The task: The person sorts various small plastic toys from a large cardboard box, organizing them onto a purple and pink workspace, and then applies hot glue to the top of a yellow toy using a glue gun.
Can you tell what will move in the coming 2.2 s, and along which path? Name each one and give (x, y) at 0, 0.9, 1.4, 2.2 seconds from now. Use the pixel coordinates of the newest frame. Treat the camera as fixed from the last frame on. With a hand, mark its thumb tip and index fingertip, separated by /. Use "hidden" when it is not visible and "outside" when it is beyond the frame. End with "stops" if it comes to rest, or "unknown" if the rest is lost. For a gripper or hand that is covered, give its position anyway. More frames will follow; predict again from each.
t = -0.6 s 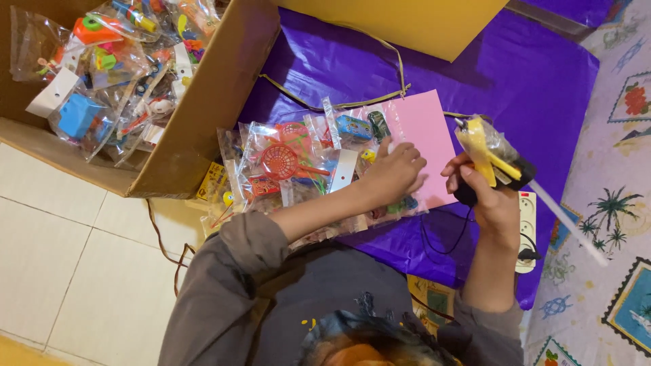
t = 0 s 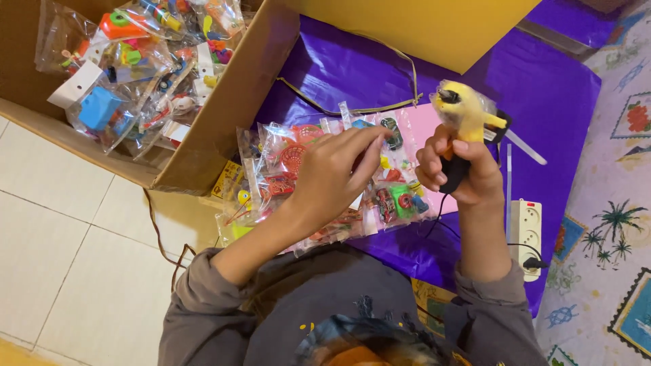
yellow and black hot glue gun: (467, 122) (421, 125) (425, 101) (427, 101)
left hand: (380, 143)/(391, 133) (359, 164)/(375, 137) (346, 121)/(363, 91) (352, 111)/(369, 82)
right hand: (461, 147)/(442, 149) (412, 151)/(397, 155) (395, 121)/(398, 109) (402, 130)/(404, 110)

